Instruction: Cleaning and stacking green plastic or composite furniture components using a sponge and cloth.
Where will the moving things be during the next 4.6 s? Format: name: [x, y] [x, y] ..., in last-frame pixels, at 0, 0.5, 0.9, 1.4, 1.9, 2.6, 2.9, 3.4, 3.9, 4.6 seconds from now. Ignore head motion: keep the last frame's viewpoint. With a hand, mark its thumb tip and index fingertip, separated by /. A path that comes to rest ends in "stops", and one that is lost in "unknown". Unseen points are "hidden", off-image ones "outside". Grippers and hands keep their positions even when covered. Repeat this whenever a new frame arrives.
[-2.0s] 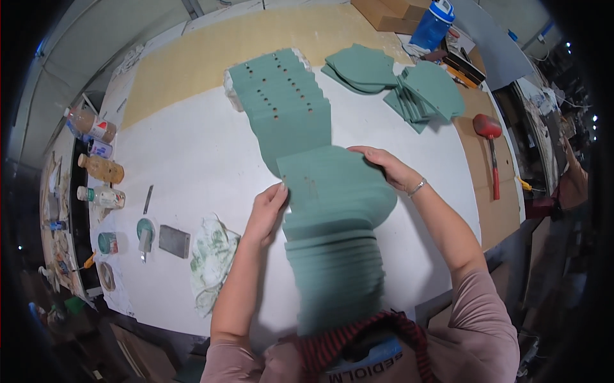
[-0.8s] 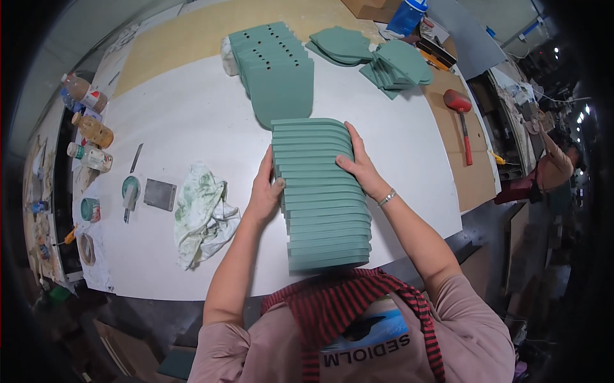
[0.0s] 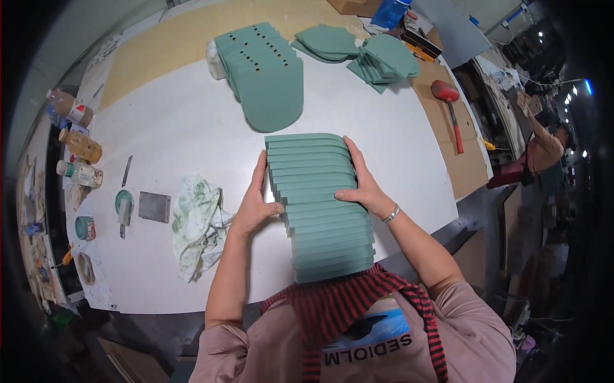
stack of green panels: [319, 206] [327, 208] [324, 187] [308, 179] [297, 149] [290, 126] [284, 129] stops
left hand: [289, 213]/[266, 151] [295, 207]/[296, 145] unknown
right hand: [335, 195]/[345, 139] [334, 214]/[354, 159] [330, 219]/[339, 146] [325, 206]/[299, 145] [314, 177]/[315, 106] [307, 151]/[313, 98] [349, 228]/[342, 156] [346, 287]/[320, 233] [346, 271]/[326, 220] [375, 238]/[366, 172]

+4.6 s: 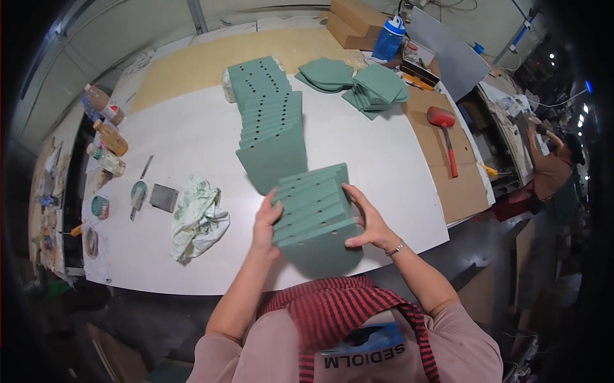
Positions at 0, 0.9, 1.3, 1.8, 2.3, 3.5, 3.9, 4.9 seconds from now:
stack of green panels: [273, 139] [272, 153] [271, 147] [274, 148] [276, 148] [269, 138] [272, 143] [273, 150]
left hand: [279, 201]/[282, 184] [217, 143]/[231, 141] [230, 109]/[244, 113] [238, 77]/[244, 89] [239, 83]/[251, 89] [231, 129]/[237, 127] [245, 134]/[239, 128] [238, 99]/[247, 102]
right hand: [345, 245]/[342, 186] [317, 116]/[314, 113] [301, 94]/[291, 98] [280, 72]/[272, 82] [283, 69]/[277, 80] [293, 112]/[297, 111] [293, 126]/[295, 121] [287, 92]/[281, 103]

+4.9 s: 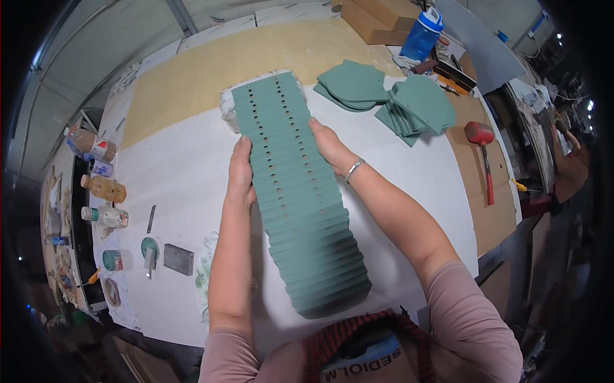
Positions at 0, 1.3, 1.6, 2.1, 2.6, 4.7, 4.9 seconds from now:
stack of green panels: [297, 191] [297, 200] [302, 204] [303, 209] [303, 210] [302, 217] [303, 219]
left hand: [246, 139]/[259, 135] [266, 216]/[260, 194] [274, 220]/[262, 196] [265, 220]/[259, 198] [263, 215]/[272, 197] [292, 300]/[287, 273] [302, 292]/[289, 271]
right hand: [310, 119]/[301, 129] [324, 176]/[319, 163] [328, 182]/[323, 168] [326, 179]/[325, 165] [329, 190]/[328, 169] [346, 287]/[351, 245] [342, 284]/[350, 245]

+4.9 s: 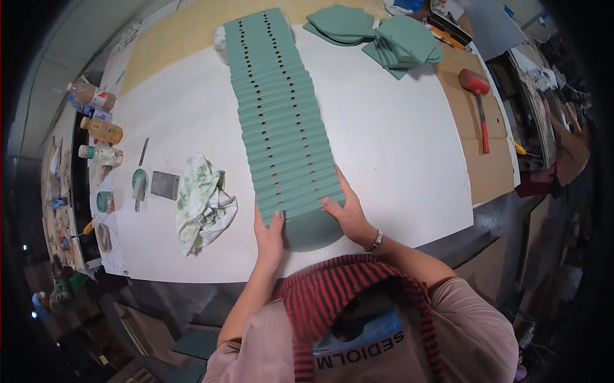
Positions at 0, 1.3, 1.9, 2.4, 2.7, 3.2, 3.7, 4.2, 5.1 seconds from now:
stack of green panels: [283, 132] [275, 129] [296, 130] [290, 132] [282, 126] [276, 127] [275, 123] [279, 116] [297, 125]
dark gray sanding block: [165, 185] [165, 185] [173, 180] [211, 138] [334, 150] [323, 124] [290, 36] [226, 37] [206, 166]
left hand: [280, 210]/[269, 190] [232, 99]/[243, 95] [171, 196]/[170, 181] [208, 161]/[203, 132] [316, 165]/[337, 145] [309, 146]/[329, 126] [284, 52]/[297, 35] [222, 49]/[221, 33] [211, 191]/[202, 166]
right hand: [321, 201]/[332, 164] [278, 90]/[295, 67] [336, 224]/[343, 174] [318, 216]/[330, 172] [313, 219]/[332, 170] [307, 229]/[331, 177] [308, 235]/[333, 183] [312, 239]/[334, 185] [326, 225]/[338, 185]

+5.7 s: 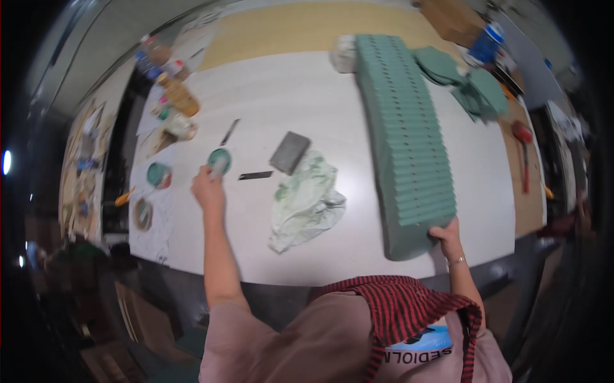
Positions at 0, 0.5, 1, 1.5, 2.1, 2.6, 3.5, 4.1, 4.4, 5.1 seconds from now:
stack of green panels: [408, 144] [402, 147] [396, 146] [394, 141] [398, 140] [397, 139] [395, 144] stops
small green-stained sponge: [218, 168] [400, 172] [423, 180] [448, 168] [457, 170] [466, 190] [453, 201] [434, 210] [428, 219] [441, 198]
left hand: [215, 177]/[207, 171] [377, 182]/[379, 161] [389, 192]/[412, 175] [410, 176]/[430, 161] [421, 177]/[444, 167] [429, 195]/[451, 183] [423, 222]/[439, 200] [413, 221]/[428, 197] [410, 230]/[426, 207] [414, 215]/[431, 194]
right hand: [428, 229]/[431, 205] [419, 223]/[428, 184] [411, 227]/[423, 182] stops

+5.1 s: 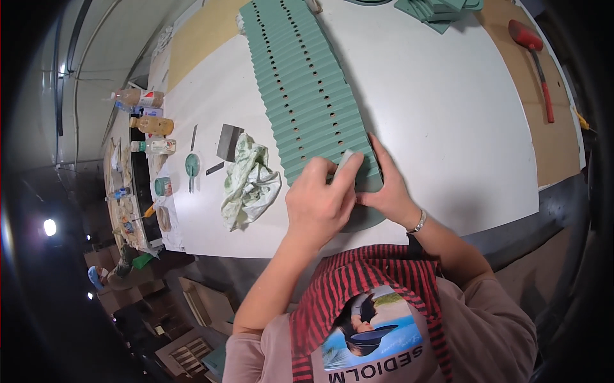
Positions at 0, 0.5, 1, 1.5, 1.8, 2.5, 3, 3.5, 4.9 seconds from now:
stack of green panels: [309, 103] [312, 96] [308, 91] [310, 94] [307, 94] [308, 91] stops
small green-stained sponge: [346, 163] [301, 112] [349, 104] [300, 134] [299, 108] [284, 68] [322, 54] [242, 127] [169, 214]
left hand: [335, 184]/[344, 156] [303, 127]/[311, 100] [330, 121]/[350, 98] [282, 149]/[286, 121] [298, 121]/[297, 93] [295, 74]/[296, 54] [317, 64]/[316, 43] [230, 130]/[234, 120] [166, 221]/[161, 216]
right hand: [349, 199]/[373, 134] [349, 201]/[377, 134] [347, 203]/[372, 136] [348, 204]/[373, 135] [346, 204]/[372, 136] [343, 205]/[369, 138] [346, 204]/[371, 137] [357, 195]/[380, 135] [240, 226]/[241, 218]

